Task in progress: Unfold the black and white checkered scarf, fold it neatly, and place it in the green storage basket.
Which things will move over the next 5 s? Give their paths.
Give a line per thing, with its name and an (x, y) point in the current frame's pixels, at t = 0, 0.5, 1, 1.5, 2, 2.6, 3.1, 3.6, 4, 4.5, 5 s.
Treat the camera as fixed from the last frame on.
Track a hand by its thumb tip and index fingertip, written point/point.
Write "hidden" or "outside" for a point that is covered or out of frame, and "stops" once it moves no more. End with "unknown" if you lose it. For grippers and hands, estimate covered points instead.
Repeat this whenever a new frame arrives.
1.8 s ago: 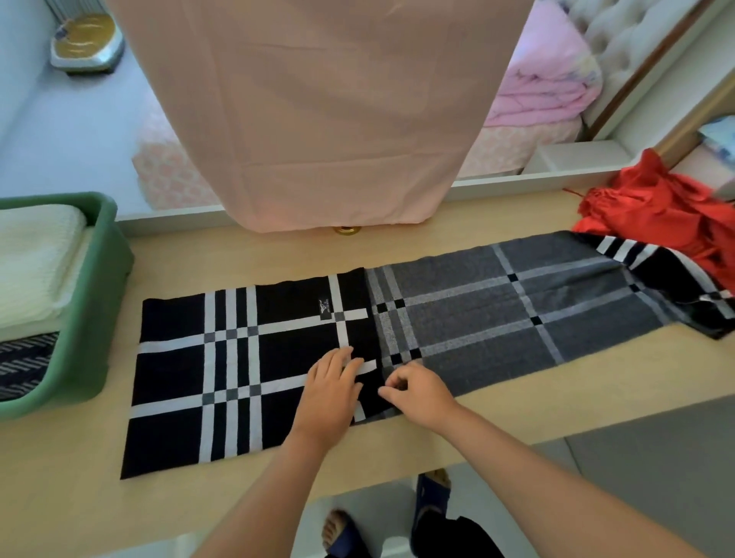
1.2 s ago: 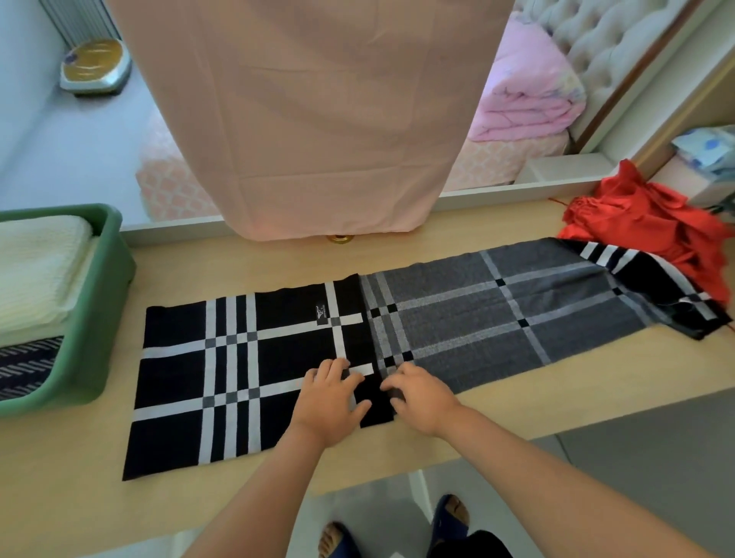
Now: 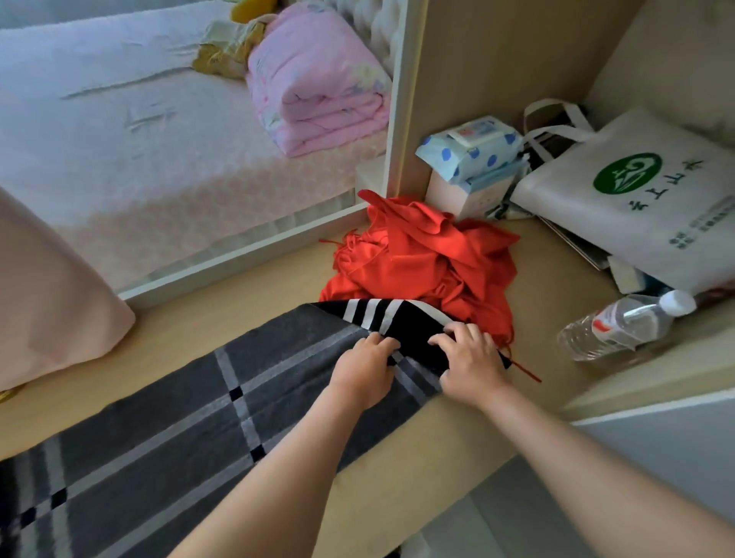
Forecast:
black and white checkered scarf: (189, 449) (212, 430) (153, 483) outside (53, 555) outside (85, 525) (46, 534) (52, 534) outside outside
left hand: (389, 363)/(397, 341) (383, 321)/(402, 315) (175, 350)/(198, 342) (121, 444)/(106, 461) (66, 444)/(61, 435) (30, 457)/(61, 430) (91, 419)/(101, 388) (224, 470)/(231, 432) (213, 474)/(219, 447) (78, 506)/(78, 513) outside
right hand: (453, 381)/(437, 353) (420, 333)/(421, 327) (222, 370)/(233, 373) (166, 436)/(168, 426) (221, 359)/(195, 338) (226, 355)/(199, 336) (228, 378)/(216, 346) (271, 436)/(265, 435) (273, 458)/(261, 427) (246, 463)/(234, 468) (209, 545)/(195, 522)

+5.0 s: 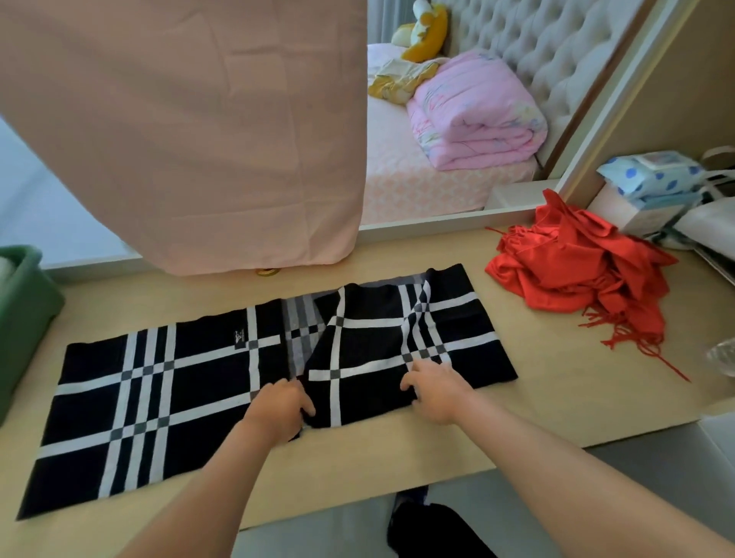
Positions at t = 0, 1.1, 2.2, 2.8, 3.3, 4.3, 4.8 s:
black and white checkered scarf: (278, 374) (307, 367) (287, 368) (291, 377) (296, 387) (353, 356) (315, 379)
left hand: (298, 407)/(318, 407) (322, 296)/(319, 296) (327, 337)/(321, 316) (334, 410)/(318, 377) (419, 365)/(423, 346) (478, 292)/(484, 287) (364, 295)/(372, 295)
right hand: (415, 393)/(400, 380) (433, 282)/(432, 281) (372, 330)/(365, 307) (416, 381)/(421, 346) (494, 384)/(487, 354) (528, 342)/(525, 338) (405, 350)/(403, 330)

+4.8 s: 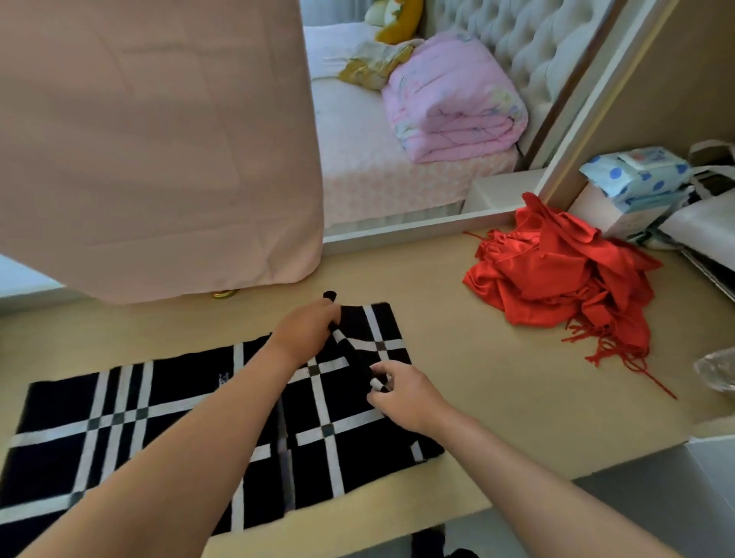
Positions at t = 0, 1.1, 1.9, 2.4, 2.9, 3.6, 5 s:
black and white checkered scarf: (270, 426) (202, 432) (209, 438) (227, 433) (227, 433) (227, 432) (293, 416)
left hand: (324, 326)/(333, 325) (267, 346)/(262, 329) (316, 426)/(302, 386) (191, 440)/(175, 408) outside (42, 431)/(54, 405) (240, 346)/(250, 325)
right hand: (368, 392)/(367, 365) (344, 370)/(327, 344) (345, 410)/(343, 370) (256, 435)/(253, 403) (45, 498)/(41, 463) outside/(4, 447) (258, 427)/(261, 423)

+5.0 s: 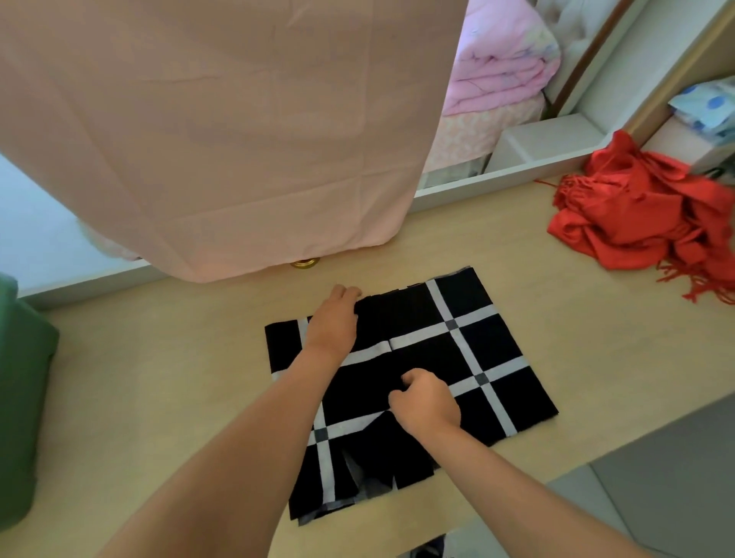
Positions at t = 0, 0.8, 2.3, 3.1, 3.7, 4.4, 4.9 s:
black and white checkered scarf: (396, 380) (401, 379) (364, 405) (412, 390) (417, 392) (417, 378) (415, 382)
left hand: (353, 313)/(357, 291) (337, 416)/(319, 383) (254, 444)/(252, 407) (402, 391)/(412, 372) (403, 397)/(391, 369) (397, 364)/(383, 347) (399, 361)/(376, 330)
right hand: (398, 391)/(398, 387) (401, 399)/(409, 383) (319, 456)/(307, 410) (461, 406)/(452, 394) (465, 352)/(459, 341) (460, 308)/(457, 287) (447, 355)/(433, 320)

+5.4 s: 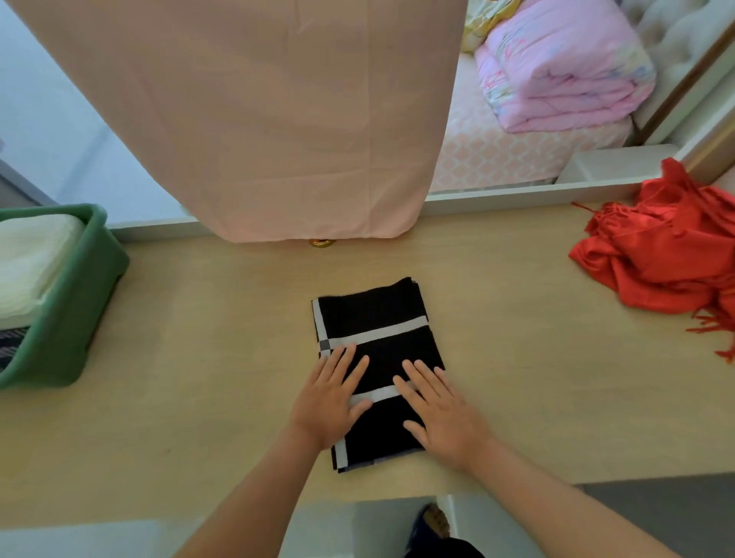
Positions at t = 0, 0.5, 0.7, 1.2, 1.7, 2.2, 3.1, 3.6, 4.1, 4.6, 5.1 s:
black and white checkered scarf: (380, 370) (375, 394) (369, 405) (370, 387) (376, 373) (377, 373) (391, 346) (378, 342) (210, 403) (43, 453) (49, 443)
left hand: (367, 396)/(360, 360) (327, 494)/(342, 442) (332, 467)/(340, 445) (330, 379)/(323, 354) (367, 404)/(372, 376) (343, 433)/(352, 380) (385, 337)/(391, 325) (357, 332)/(361, 318) (209, 389)/(221, 368) (79, 447)/(97, 417) (46, 424)/(42, 433)
right hand: (407, 422)/(401, 378) (430, 459)/(397, 415) (427, 463)/(409, 436) (427, 384)/(435, 357) (409, 434)/(394, 383) (428, 411)/(404, 369) (410, 343)/(407, 326) (397, 346)/(397, 317) (242, 398)/(256, 357) (89, 467)/(108, 413) (142, 462)/(114, 403)

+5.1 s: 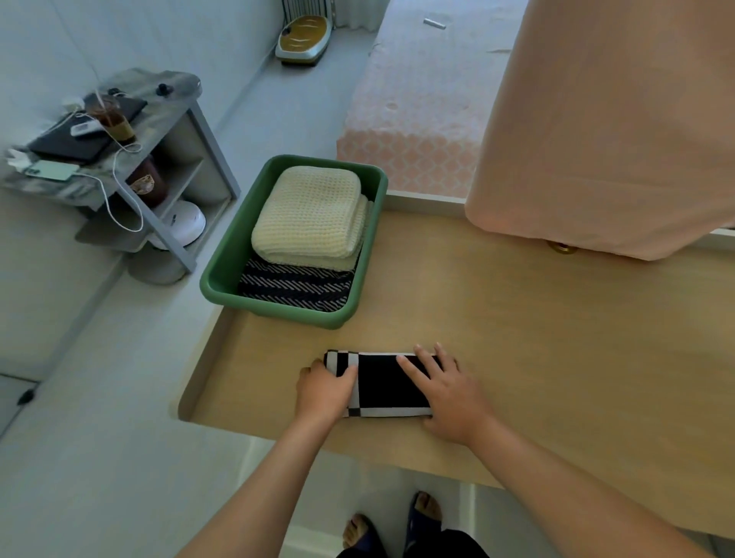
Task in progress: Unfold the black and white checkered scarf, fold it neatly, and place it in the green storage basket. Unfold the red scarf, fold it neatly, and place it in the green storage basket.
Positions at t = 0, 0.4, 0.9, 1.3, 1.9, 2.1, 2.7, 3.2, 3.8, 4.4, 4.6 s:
black and white checkered scarf: (385, 383) (401, 370) (319, 260) (259, 263) (268, 273) (267, 273) (268, 271) (307, 285) hidden hidden hidden
left hand: (353, 362)/(331, 368) (374, 351)/(358, 348) (300, 251)/(276, 217) (254, 255)/(247, 232) (265, 274)/(273, 260) (272, 275)/(275, 258) (286, 261)/(286, 249) (568, 294)/(564, 278) outside outside outside
right hand: (427, 420)/(403, 358) (446, 402)/(418, 347) (388, 301)/(367, 252) (332, 295)/(303, 253) (329, 293)/(309, 257) (323, 293)/(322, 269) (309, 270)/(315, 258) (611, 309)/(593, 316) outside outside outside

